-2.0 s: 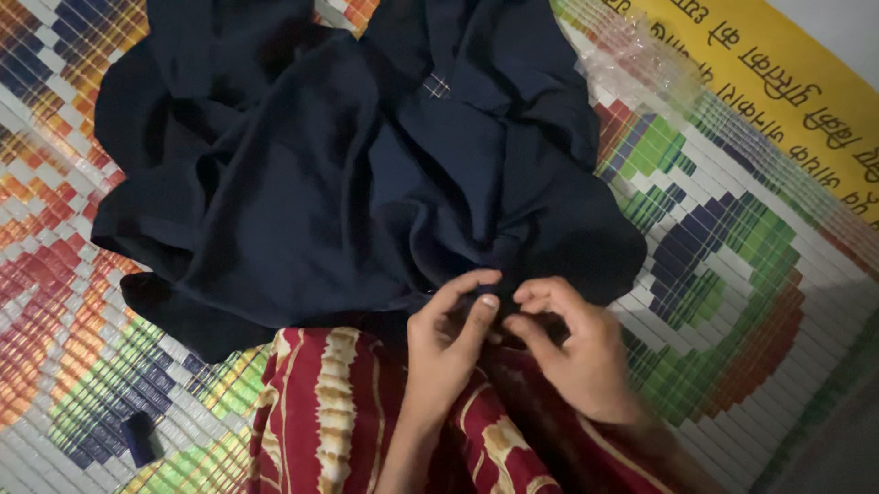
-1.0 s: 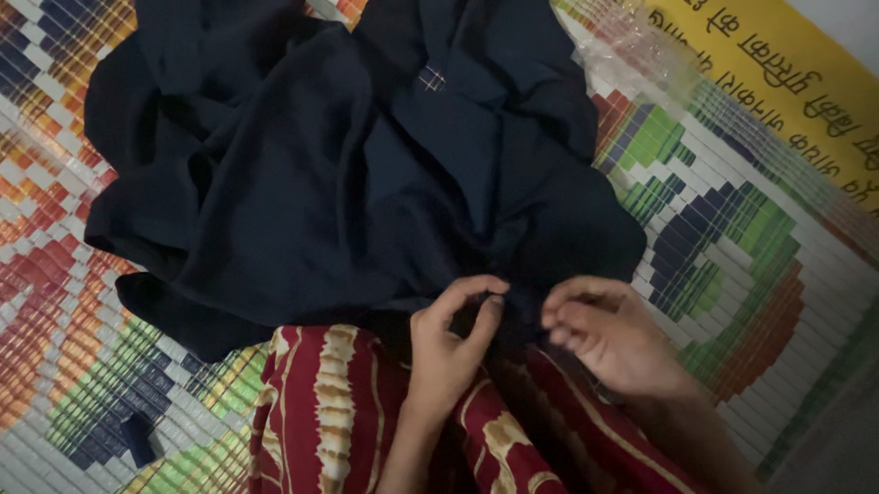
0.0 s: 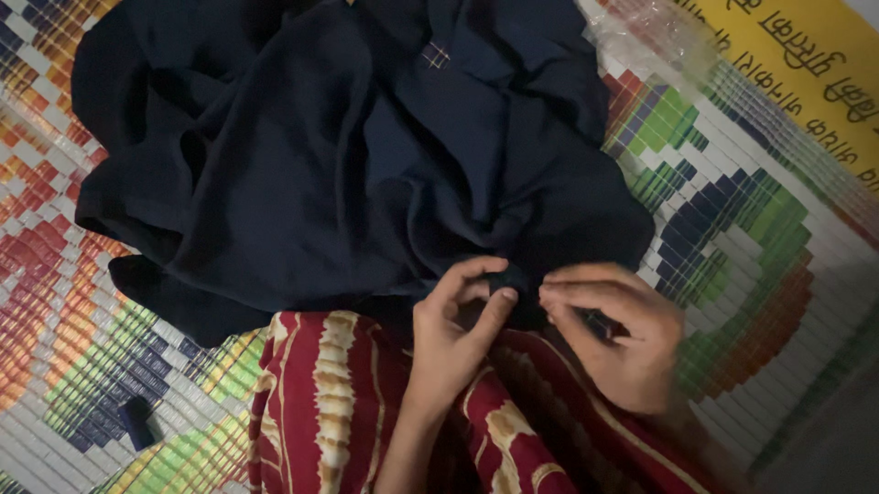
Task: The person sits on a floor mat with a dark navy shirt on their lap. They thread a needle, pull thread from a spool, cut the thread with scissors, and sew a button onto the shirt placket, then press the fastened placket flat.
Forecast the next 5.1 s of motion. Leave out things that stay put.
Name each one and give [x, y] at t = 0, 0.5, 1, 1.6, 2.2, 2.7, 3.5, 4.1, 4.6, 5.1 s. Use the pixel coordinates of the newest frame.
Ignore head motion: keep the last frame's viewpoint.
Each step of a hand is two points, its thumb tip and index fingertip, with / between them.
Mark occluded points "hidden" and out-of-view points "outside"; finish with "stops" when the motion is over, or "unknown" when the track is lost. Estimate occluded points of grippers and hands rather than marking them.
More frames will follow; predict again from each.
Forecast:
dark navy shirt: [357, 154] [361, 155] [363, 156] [366, 163] [357, 163] [360, 165] [372, 157] [376, 161] [377, 163] [368, 162]
left hand: [510, 294]/[505, 264] [513, 293]/[503, 268] [517, 297]/[508, 279] [521, 304]/[514, 292] [511, 303]/[502, 274] [512, 304]/[503, 270] [510, 304]/[508, 277] [519, 304]/[518, 274] [507, 294]/[505, 267] [509, 298]/[509, 270]
right hand: [547, 297]/[551, 278] [537, 298]/[540, 293] [533, 304]/[540, 301] [538, 306]/[536, 300] [528, 308]/[539, 293] [536, 311]/[538, 292] [535, 319]/[547, 296] [540, 313]/[552, 296] [542, 314]/[553, 288] [545, 296]/[550, 286]

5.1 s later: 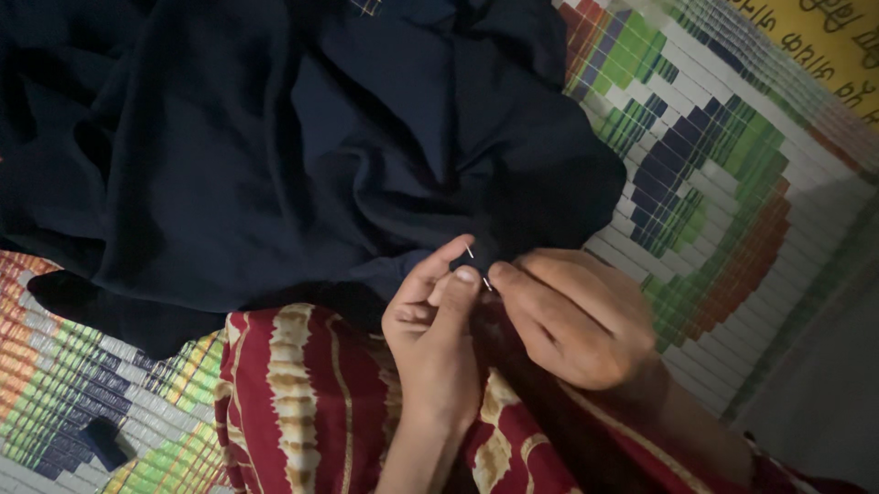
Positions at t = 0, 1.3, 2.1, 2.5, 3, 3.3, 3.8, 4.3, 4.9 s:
dark navy shirt: [288, 140] [280, 147] [282, 146] [285, 143] [282, 139] [284, 139] [287, 145] [307, 132] [307, 132]
sewing needle: [479, 269] hidden hidden hidden [502, 281] hidden hidden hidden hidden
left hand: [467, 274]/[466, 244] [492, 282]/[486, 248] [478, 279]/[465, 243] [491, 279]/[478, 245] [477, 273]/[466, 245] [471, 270]/[473, 240] [466, 266]/[464, 241] [415, 254]/[426, 255] [447, 251]/[438, 259]
right hand: [501, 272]/[504, 262] [519, 300]/[511, 290] [496, 272]/[507, 252] [509, 270]/[522, 273] [520, 290]/[524, 286] [555, 275]/[547, 271] [476, 273]/[473, 255] [481, 262]/[481, 249] [472, 215]/[471, 203]

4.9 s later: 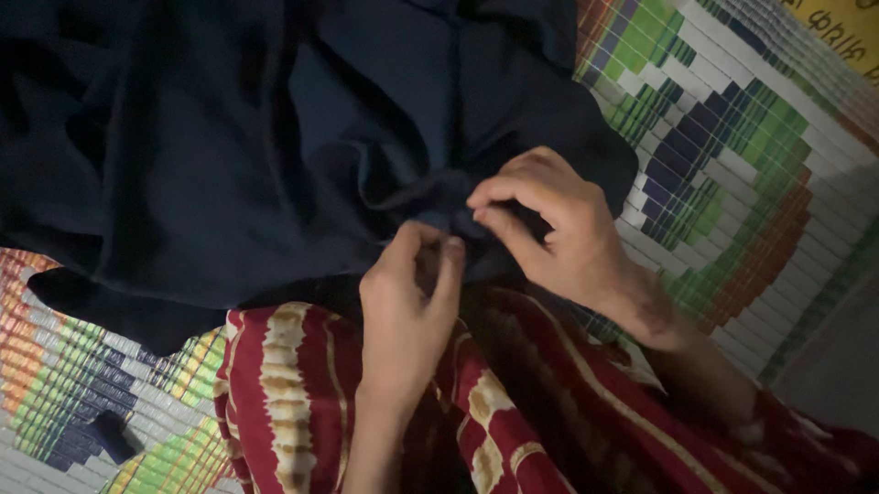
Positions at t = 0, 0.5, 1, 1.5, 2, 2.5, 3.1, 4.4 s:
brass-handled scissors: hidden hidden hidden hidden [738, 172] [703, 56] [598, 344] [573, 336]
left hand: [453, 247]/[445, 255] [476, 255]/[476, 255] [500, 272]/[493, 277] [461, 234]/[467, 238] [440, 232]/[457, 240] [417, 232]/[441, 235] [400, 220]/[424, 230] [432, 247]/[458, 254]
right hand: [477, 210]/[476, 197] [565, 303]/[569, 276] [565, 189]/[578, 156] [576, 285]/[594, 264] [648, 227]/[687, 204] [668, 72]/[701, 55] [619, 414]/[611, 376] [609, 413]/[586, 410]

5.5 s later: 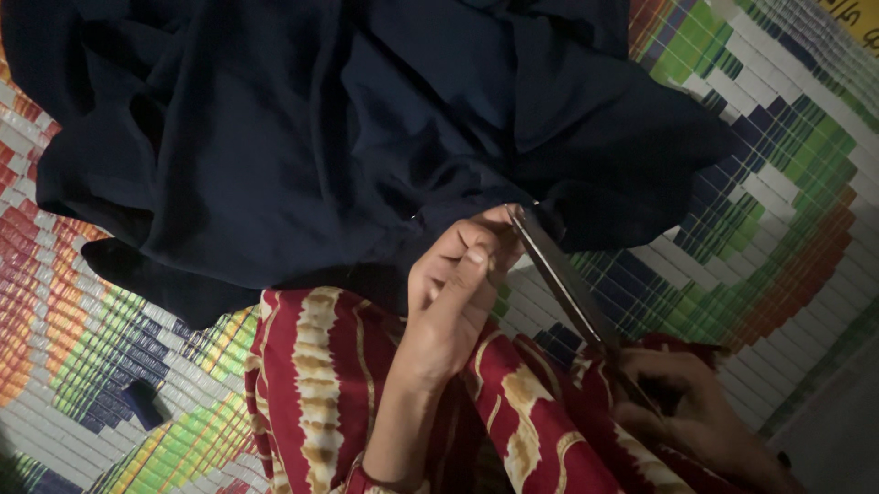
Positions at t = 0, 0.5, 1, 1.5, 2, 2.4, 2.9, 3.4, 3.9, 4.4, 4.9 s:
sewing needle: hidden hidden hidden hidden hidden [522, 232] [482, 245] [438, 256] [437, 261] [436, 262] hidden
brass-handled scissors: [593, 329] [593, 333] [604, 310] [732, 257] [692, 246] [700, 246] stops
blue thread spool: [143, 405] [143, 405] [143, 405] [143, 405] [143, 405] [143, 405] [143, 405] [145, 397] [159, 363] [162, 315] [326, 232]
left hand: [476, 252]/[497, 260] [478, 242]/[496, 252] [438, 221]/[459, 236] [449, 221]/[469, 231] [471, 234]/[492, 235] [522, 272]/[527, 265] [378, 282]/[374, 268] [148, 405]/[117, 404] [171, 364]/[158, 367] [171, 307]/[145, 308] [321, 254]/[304, 224]
right hand: [622, 410]/[633, 418] [612, 407]/[624, 411] [625, 393]/[626, 392] [684, 295]/[696, 309] [660, 273]/[673, 253] [532, 254]/[511, 264] [482, 266]/[463, 265] [444, 281]/[429, 277] [445, 286]/[430, 282] [442, 285]/[427, 281] [449, 270]/[432, 263]

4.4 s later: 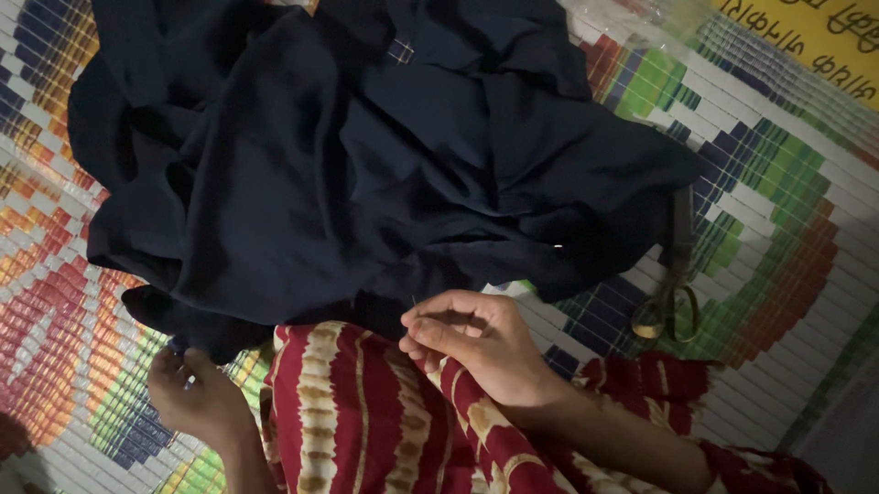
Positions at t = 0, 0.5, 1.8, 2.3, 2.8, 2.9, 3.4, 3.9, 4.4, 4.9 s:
sewing needle: [415, 305] hidden hidden [433, 298] [441, 307] [439, 306] [440, 280] [458, 270] [475, 260] [483, 254]
blue thread spool: [181, 360] [308, 283] [333, 275] [392, 287] [403, 292] [401, 292] [382, 272] [394, 272] [406, 263] [403, 258]
left hand: [191, 352]/[168, 353] [312, 301]/[298, 274] [315, 282]/[324, 264] [404, 286]/[386, 252] [410, 293]/[382, 233] [412, 293]/[384, 234] [402, 263]/[380, 201] [432, 256]/[406, 180] [447, 244]/[424, 169] [454, 240]/[419, 156]
right hand: [420, 326]/[408, 323] [423, 312]/[410, 306] [456, 296]/[446, 280] [441, 309]/[439, 301] [445, 314]/[452, 313] [444, 312]/[455, 315] [453, 287]/[458, 285] [474, 281]/[476, 279] [488, 273]/[487, 271] [491, 267]/[490, 265]

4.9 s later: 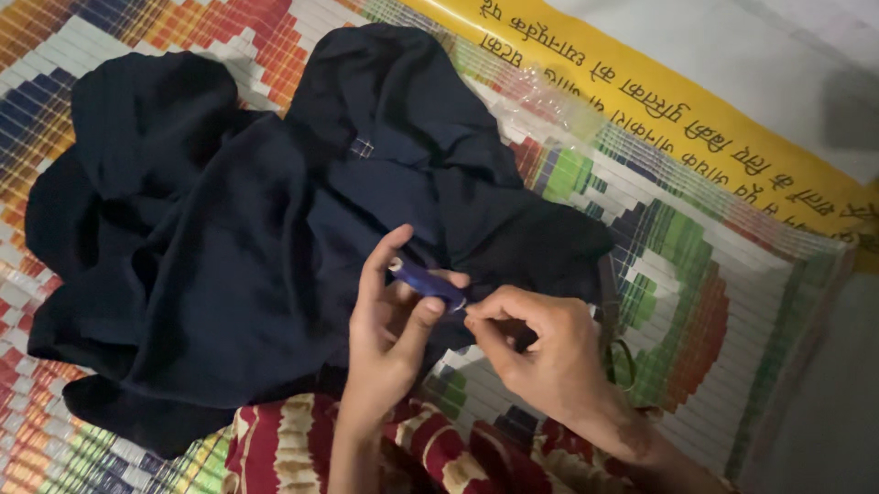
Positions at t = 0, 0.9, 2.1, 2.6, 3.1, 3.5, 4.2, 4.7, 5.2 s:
sewing needle: [464, 307] hidden [478, 294] [480, 289] [478, 288] [478, 286] [474, 288] hidden hidden
blue thread spool: [427, 284] [447, 285] [440, 286] [438, 288] [436, 286] [437, 289] [437, 290] [442, 283] [495, 295]
left hand: [439, 297]/[407, 230] [459, 302]/[425, 238] [458, 298]/[417, 256] [457, 296]/[418, 266] [460, 296]/[415, 268] [459, 295]/[413, 269] [458, 297]/[414, 268] [458, 293]/[428, 256] [493, 324]/[466, 277]
right hand: [471, 319]/[471, 316] [483, 305]/[529, 289] [482, 301]/[483, 293] [484, 294]/[488, 288] [482, 294]/[486, 280] [481, 294]/[483, 281] [473, 300]/[480, 290] [473, 311]/[473, 304] [485, 296]/[495, 265]

